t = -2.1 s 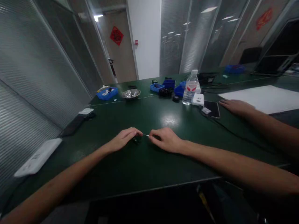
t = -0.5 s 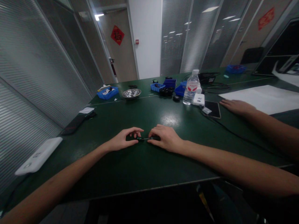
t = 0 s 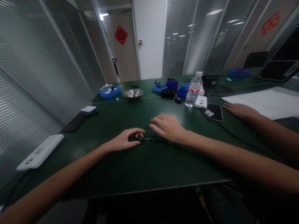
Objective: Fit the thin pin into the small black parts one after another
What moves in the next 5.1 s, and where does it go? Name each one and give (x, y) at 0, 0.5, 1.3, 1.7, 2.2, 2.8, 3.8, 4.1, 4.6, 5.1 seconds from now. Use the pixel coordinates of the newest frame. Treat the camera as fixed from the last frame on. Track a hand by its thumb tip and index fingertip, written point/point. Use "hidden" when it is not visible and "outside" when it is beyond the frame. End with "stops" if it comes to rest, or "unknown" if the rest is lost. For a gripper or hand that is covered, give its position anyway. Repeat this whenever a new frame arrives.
left hand: (140, 143)/(146, 133) (139, 142)/(146, 133) (140, 142)/(146, 134) (141, 142)/(146, 134) (142, 143)/(144, 137) (142, 143)/(145, 140) (142, 146)/(146, 142) (142, 145)/(146, 140) (140, 141)/(144, 139) (140, 140)/(143, 140)
right hand: (152, 126)/(152, 123) (187, 89)/(182, 91) (170, 93)/(163, 98) (151, 137)/(150, 134) (153, 142)/(151, 134) (153, 144)/(151, 140) stops

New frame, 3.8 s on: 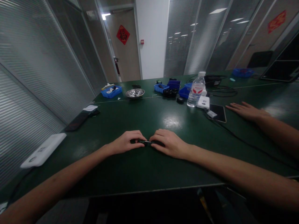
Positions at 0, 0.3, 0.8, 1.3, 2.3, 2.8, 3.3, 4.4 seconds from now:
small black plastic part: (141, 142) (140, 141) (140, 141) (140, 141) (143, 141) (143, 141) (142, 141) (130, 127)
left hand: (143, 146)/(148, 142) (143, 145)/(147, 140) (141, 141)/(146, 139) (142, 141)/(145, 140) (141, 136)/(143, 137) (136, 130)/(142, 130) (142, 139)/(145, 137) (132, 129)/(134, 126)

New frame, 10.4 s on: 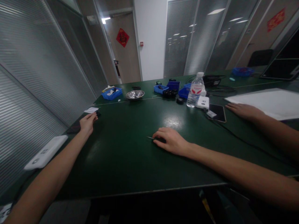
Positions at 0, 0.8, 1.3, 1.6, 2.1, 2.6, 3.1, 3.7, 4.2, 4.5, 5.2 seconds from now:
small black plastic part: (97, 115) (97, 115) (98, 115) (98, 115) (99, 115) (100, 116) (136, 127) (143, 137) (143, 137) (144, 138) (146, 140)
left hand: (97, 115)/(96, 114) (96, 115)/(96, 114) (97, 115)/(96, 113) (97, 115)/(97, 113) (98, 115)/(97, 113) (102, 116)/(101, 113) (133, 129)/(135, 125) (142, 141)/(146, 134) (142, 141)/(146, 135) (142, 141)/(146, 134) (143, 140)/(147, 137)

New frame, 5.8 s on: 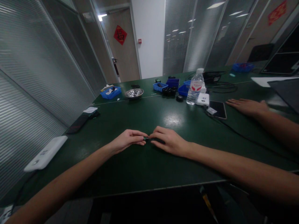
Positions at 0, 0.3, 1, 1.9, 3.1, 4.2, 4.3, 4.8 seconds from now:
small black plastic part: (146, 139) (146, 139) (146, 137) (149, 141) (105, 115) (96, 114) stops
left hand: (143, 139)/(147, 136) (143, 138)/(148, 136) (142, 137)/(143, 134) (148, 142)/(145, 140) (106, 116)/(106, 113) (95, 116)/(94, 115) stops

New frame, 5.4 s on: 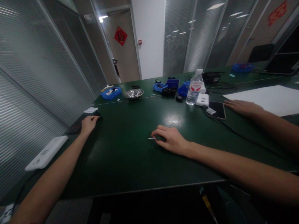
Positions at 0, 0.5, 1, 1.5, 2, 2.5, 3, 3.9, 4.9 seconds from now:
left hand: (98, 118)/(98, 118) (99, 120)/(100, 118) (99, 120)/(100, 119) (98, 119)/(100, 119) (101, 118)/(100, 118) (101, 118)/(100, 118) (100, 118)/(99, 117) (100, 118)/(100, 118) (104, 118)/(104, 119)

